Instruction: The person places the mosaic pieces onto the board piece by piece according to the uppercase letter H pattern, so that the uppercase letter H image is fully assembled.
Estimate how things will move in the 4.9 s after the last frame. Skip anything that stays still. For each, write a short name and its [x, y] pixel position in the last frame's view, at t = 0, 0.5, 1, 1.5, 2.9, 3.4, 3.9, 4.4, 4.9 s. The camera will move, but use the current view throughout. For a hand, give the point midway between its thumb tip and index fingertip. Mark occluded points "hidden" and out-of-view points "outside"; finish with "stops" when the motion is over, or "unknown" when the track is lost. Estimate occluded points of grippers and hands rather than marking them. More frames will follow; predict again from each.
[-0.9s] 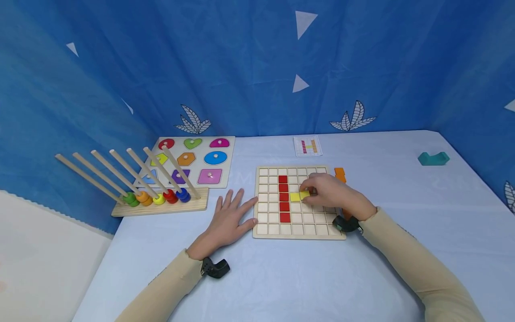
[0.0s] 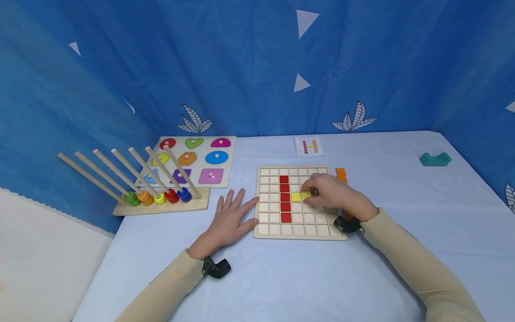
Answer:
orange square tile: [348, 213] [348, 213] [348, 213] [348, 213] [348, 213] [347, 205] [347, 203] [349, 201] [346, 198]
right hand: [304, 199] [304, 200] [304, 200] [305, 198] [347, 209] [347, 207] [348, 208] [349, 206] [347, 202]

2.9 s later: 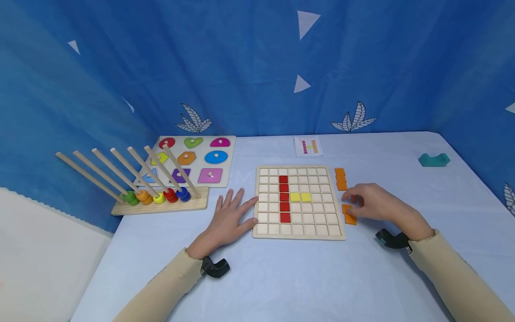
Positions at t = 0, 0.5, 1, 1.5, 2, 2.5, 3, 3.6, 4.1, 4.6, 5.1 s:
orange square tile: [347, 209] [347, 205] [346, 204] [348, 202] [345, 199] [332, 187] [317, 181] [313, 178] stops
right hand: [346, 209] [347, 208] [347, 208] [349, 207] [346, 202] [332, 190] [317, 185] [313, 180] stops

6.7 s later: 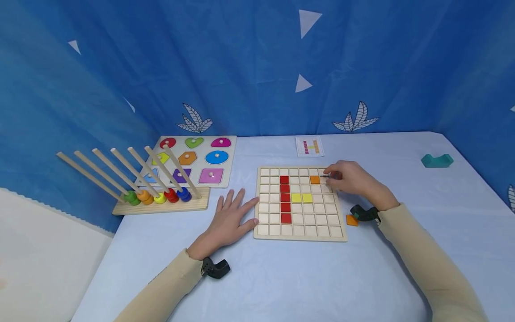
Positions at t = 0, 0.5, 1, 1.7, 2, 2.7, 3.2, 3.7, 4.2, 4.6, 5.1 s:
orange square tile: hidden [342, 173] [341, 173] [343, 178] [344, 178] [344, 177] [345, 176] [345, 176] [339, 175] [331, 178] [322, 182]
right hand: [327, 179] [341, 174] [341, 171] [345, 178] [345, 178] [347, 177] [346, 177] [346, 178] [338, 177] [331, 181] [322, 185]

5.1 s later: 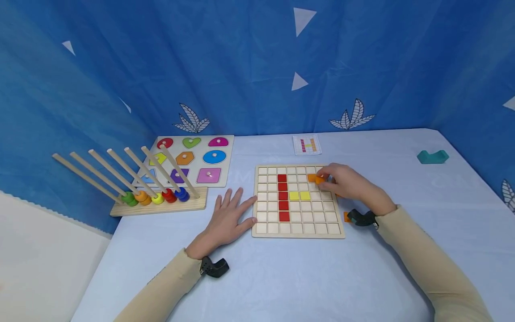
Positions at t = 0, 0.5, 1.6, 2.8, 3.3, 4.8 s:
right hand: [319, 183] [315, 186] [313, 188] [316, 189] [325, 183] [340, 186]

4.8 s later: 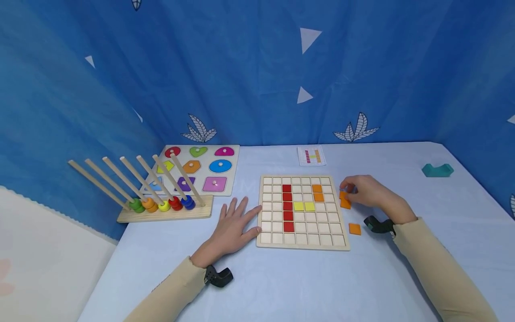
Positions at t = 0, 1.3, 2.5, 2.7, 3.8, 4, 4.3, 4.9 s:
orange square tile: [344, 196] [345, 191] [345, 195] [346, 192] [340, 189] [335, 191] [328, 195] [322, 202]
right hand: [345, 196] [346, 195] [346, 195] [347, 196] [340, 193] [335, 194] [330, 199] [322, 207]

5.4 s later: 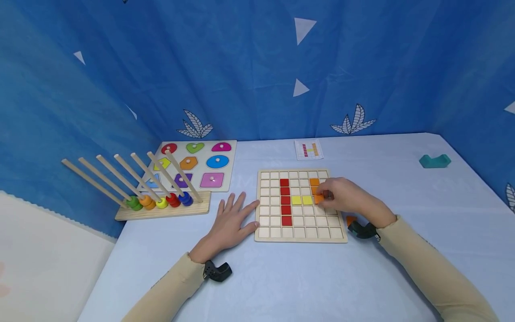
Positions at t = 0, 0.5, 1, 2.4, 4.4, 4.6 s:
right hand: [319, 202] [318, 203] [318, 203] [344, 196] stops

